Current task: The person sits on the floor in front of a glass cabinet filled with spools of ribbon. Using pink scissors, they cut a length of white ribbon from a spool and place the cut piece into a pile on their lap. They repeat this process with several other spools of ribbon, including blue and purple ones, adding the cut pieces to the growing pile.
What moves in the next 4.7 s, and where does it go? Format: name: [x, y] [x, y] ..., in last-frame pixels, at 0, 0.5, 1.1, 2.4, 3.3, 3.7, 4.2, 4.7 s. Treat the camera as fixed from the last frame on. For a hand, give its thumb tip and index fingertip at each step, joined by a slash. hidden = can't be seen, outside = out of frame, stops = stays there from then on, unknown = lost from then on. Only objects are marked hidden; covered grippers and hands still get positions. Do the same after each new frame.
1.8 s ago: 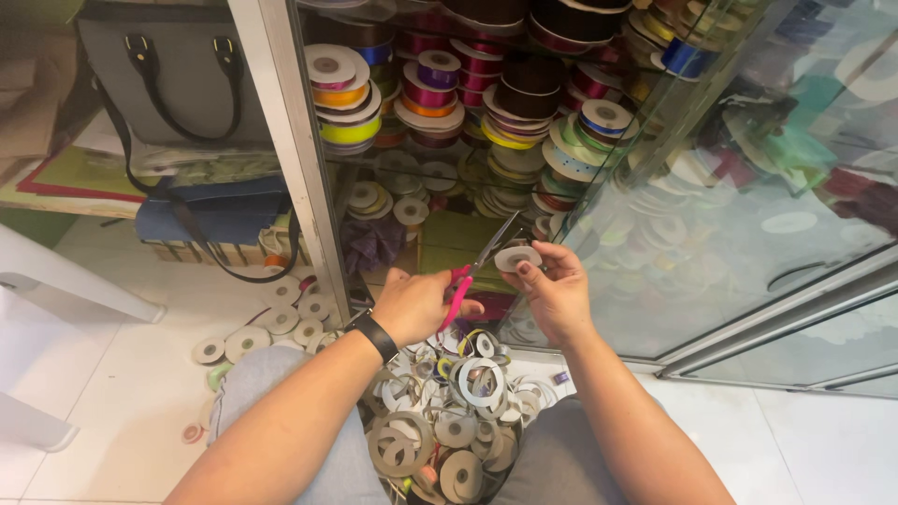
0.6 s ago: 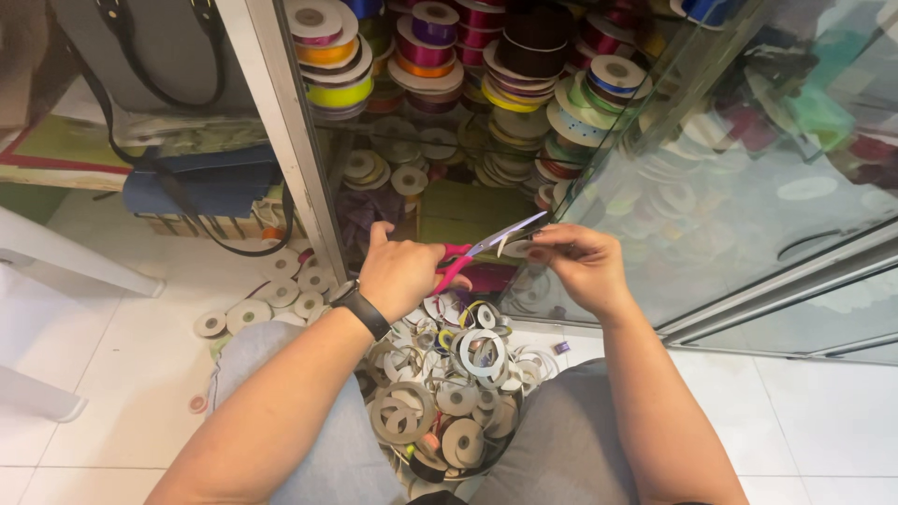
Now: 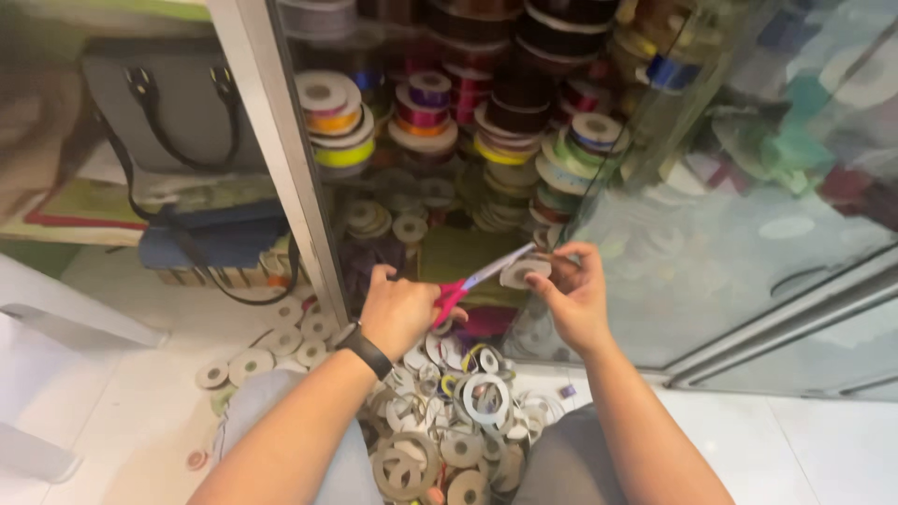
pink-handled scissors: [467, 285] [465, 274] [471, 287] [459, 266] [446, 252] [466, 277] [473, 283] [468, 285]
small white ribbon spool: [525, 274] [522, 275] [510, 289] [528, 276] [493, 289] [509, 282] [511, 279] [520, 282]
left hand: [442, 321]/[433, 324] [449, 319]/[437, 295] [455, 331]/[441, 315] [474, 311]/[437, 307] [475, 298]/[468, 288] [477, 321]/[444, 297] [478, 323]/[445, 308] [440, 319]/[432, 307]
right hand: [529, 282]/[558, 261] [525, 286]/[556, 264] [513, 301]/[539, 276] [528, 291]/[563, 260] [493, 304]/[507, 268] [508, 289]/[516, 269] [508, 284]/[513, 268] [519, 287]/[526, 269]

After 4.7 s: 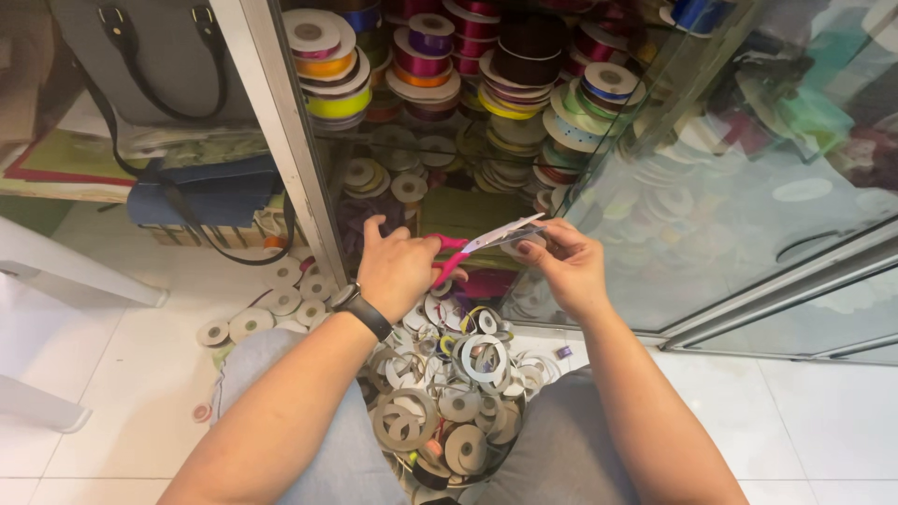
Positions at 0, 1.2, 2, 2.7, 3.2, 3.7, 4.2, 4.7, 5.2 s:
pink-handled scissors: [470, 247] [473, 248] [472, 251] [469, 250] [468, 256] [461, 246] [457, 232] [455, 223] [463, 225]
left hand: [441, 281]/[433, 269] [473, 290]/[446, 280] [475, 292]/[442, 284] [437, 286]/[429, 275] [451, 288]/[429, 278] [431, 277]/[418, 278] [435, 270]/[424, 260] [439, 281]/[429, 246] [449, 268]/[432, 256]
right hand: [523, 250]/[531, 231] [523, 249]/[531, 228] [521, 254]/[530, 236] [519, 264]/[525, 245] [513, 267]/[516, 249] [522, 251]/[534, 228] [517, 252]/[529, 229] [503, 268]/[513, 230] [519, 257]/[525, 219]

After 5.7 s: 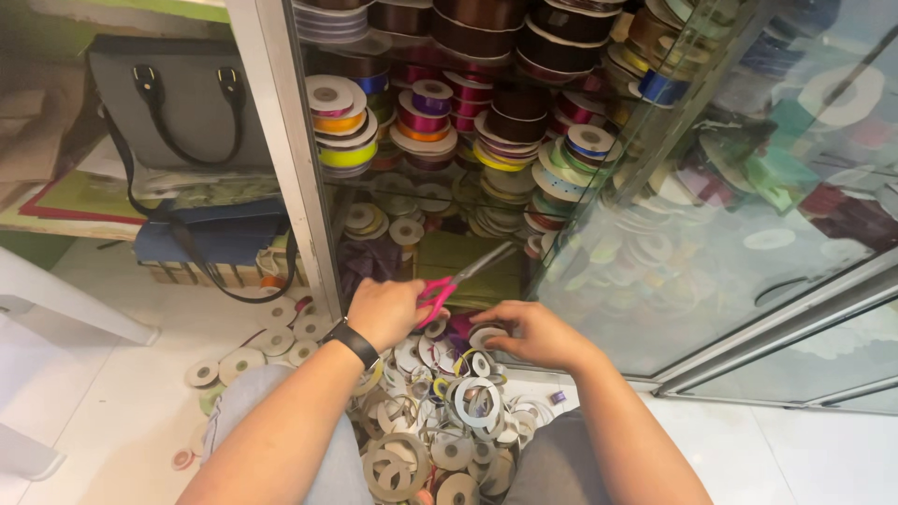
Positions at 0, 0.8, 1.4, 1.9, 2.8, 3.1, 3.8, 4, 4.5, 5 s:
pink-handled scissors: [453, 282] [427, 345] [426, 344] [427, 344] [426, 344] [430, 339] [437, 328] [437, 331] [430, 317] [418, 341]
left hand: [436, 317]/[423, 311] [408, 361]/[395, 348] [408, 360]/[395, 348] [409, 361]/[395, 347] [408, 360]/[394, 347] [407, 354]/[393, 347] [409, 349]/[396, 348] [409, 353]/[396, 350] [406, 327]/[398, 322] [410, 370]/[390, 343]
right hand: [487, 353]/[473, 328] [487, 360]/[475, 340] [487, 360]/[475, 340] [487, 360]/[474, 341] [487, 360]/[475, 341] [486, 361]/[474, 342] [485, 361]/[473, 341] [483, 363]/[471, 344] [485, 364]/[476, 346] [486, 368]/[481, 350]

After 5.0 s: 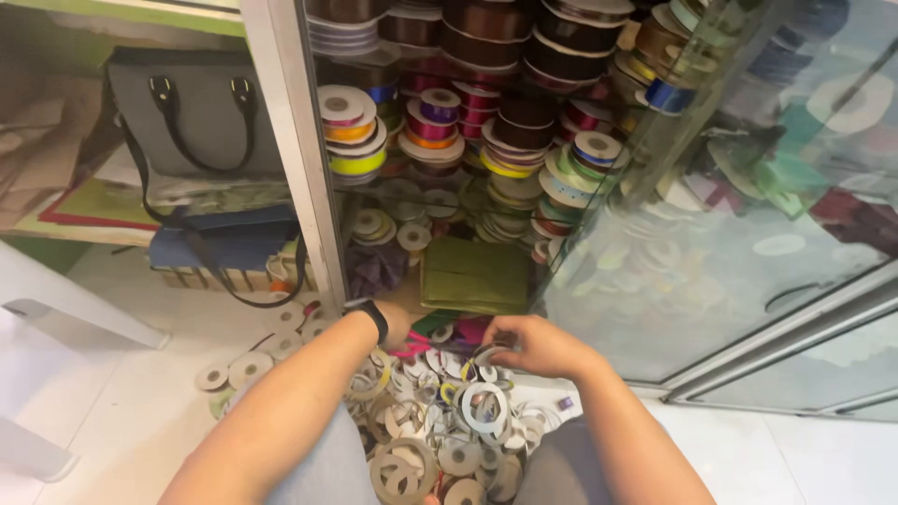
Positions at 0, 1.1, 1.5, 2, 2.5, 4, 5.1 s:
pink-handled scissors: [425, 345] [414, 330] [419, 336] [412, 324] [408, 328] [400, 338] [396, 325]
small white ribbon spool: [491, 355] [437, 182] [342, 101] [333, 106] stops
left hand: [417, 374]/[397, 347] [402, 348]/[385, 340] [406, 353]/[385, 343] [396, 340]/[381, 331] [394, 347]/[375, 340] [394, 362]/[371, 343] [386, 344]/[359, 343]
right hand: [492, 372]/[488, 355] [450, 203]/[453, 204] [352, 122]/[337, 106] [412, 193]/[371, 188] [504, 360]/[496, 356] [497, 368]/[486, 339] [499, 369]/[487, 339]

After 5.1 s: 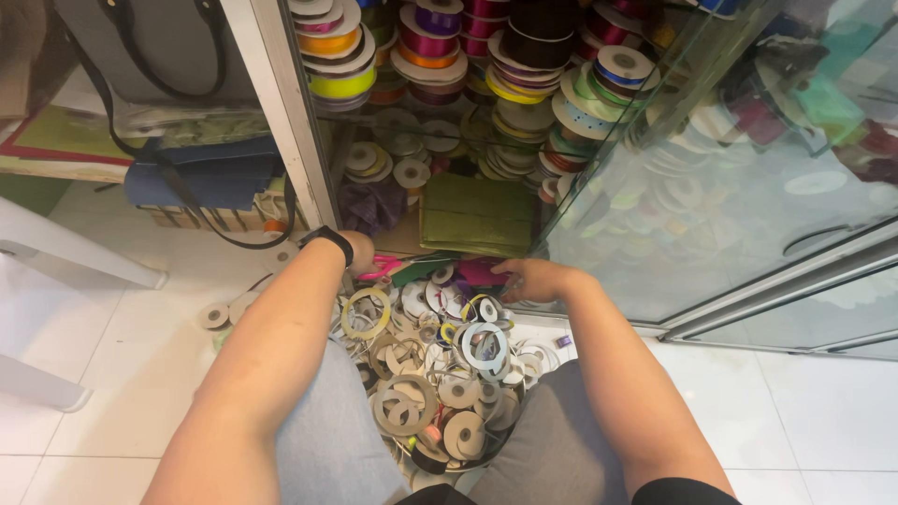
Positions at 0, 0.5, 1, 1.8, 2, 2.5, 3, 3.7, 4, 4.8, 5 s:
pink-handled scissors: [394, 264] [396, 266] [393, 262] [408, 270] [406, 270] [402, 269] [420, 289] [430, 273] [424, 243] [418, 196] [403, 190]
blue ribbon spool with yellow side: [450, 332] [450, 332] [450, 332] [450, 332] [450, 332] [450, 332] [449, 323] [448, 309] [468, 265] [439, 231] [431, 225]
left hand: [384, 283]/[356, 282] [384, 284]/[355, 283] [385, 279]/[359, 281] [400, 278]/[391, 264] [385, 287]/[373, 272] [379, 288]/[370, 271] [402, 291]/[389, 290] [404, 298]/[393, 296] [400, 275]/[388, 269] [445, 246]/[427, 219] [436, 240]/[417, 212]
right hand: [501, 308]/[490, 278] [501, 309]/[490, 279] [500, 309]/[490, 280] [508, 307]/[487, 283] [507, 305]/[493, 279] [514, 340]/[487, 315] [444, 340]/[439, 341] [440, 312]/[454, 307] [472, 263]/[477, 260] [441, 248]/[447, 219] [453, 254]/[459, 233]

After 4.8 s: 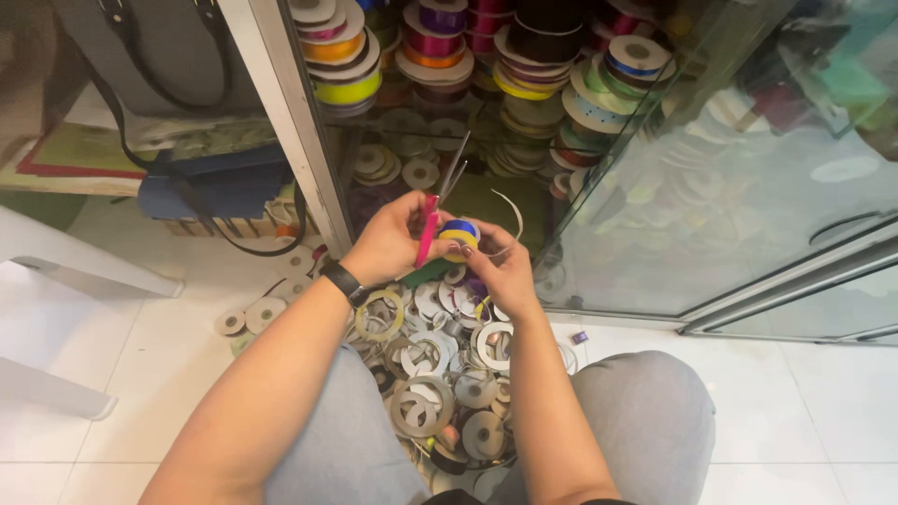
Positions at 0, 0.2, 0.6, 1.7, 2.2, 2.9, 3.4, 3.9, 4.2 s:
pink-handled scissors: [435, 205] [420, 200] [437, 213] [438, 220] [443, 229] [435, 236] [428, 226] [426, 244] [424, 243]
blue ribbon spool with yellow side: [457, 238] [449, 233] [451, 235] [496, 144] hidden hidden hidden hidden hidden
left hand: [465, 254]/[445, 227] [456, 249]/[435, 220] [463, 255]/[439, 224] [433, 260]/[409, 251] [446, 267]/[414, 256] [439, 265]/[412, 265] [435, 265]/[399, 265] [413, 271]/[383, 274] [415, 273]/[386, 267]
right hand: [460, 256]/[464, 226] [473, 262]/[477, 239] [456, 269]/[479, 219] [493, 164]/[496, 139] [597, 65]/[591, 74] unknown

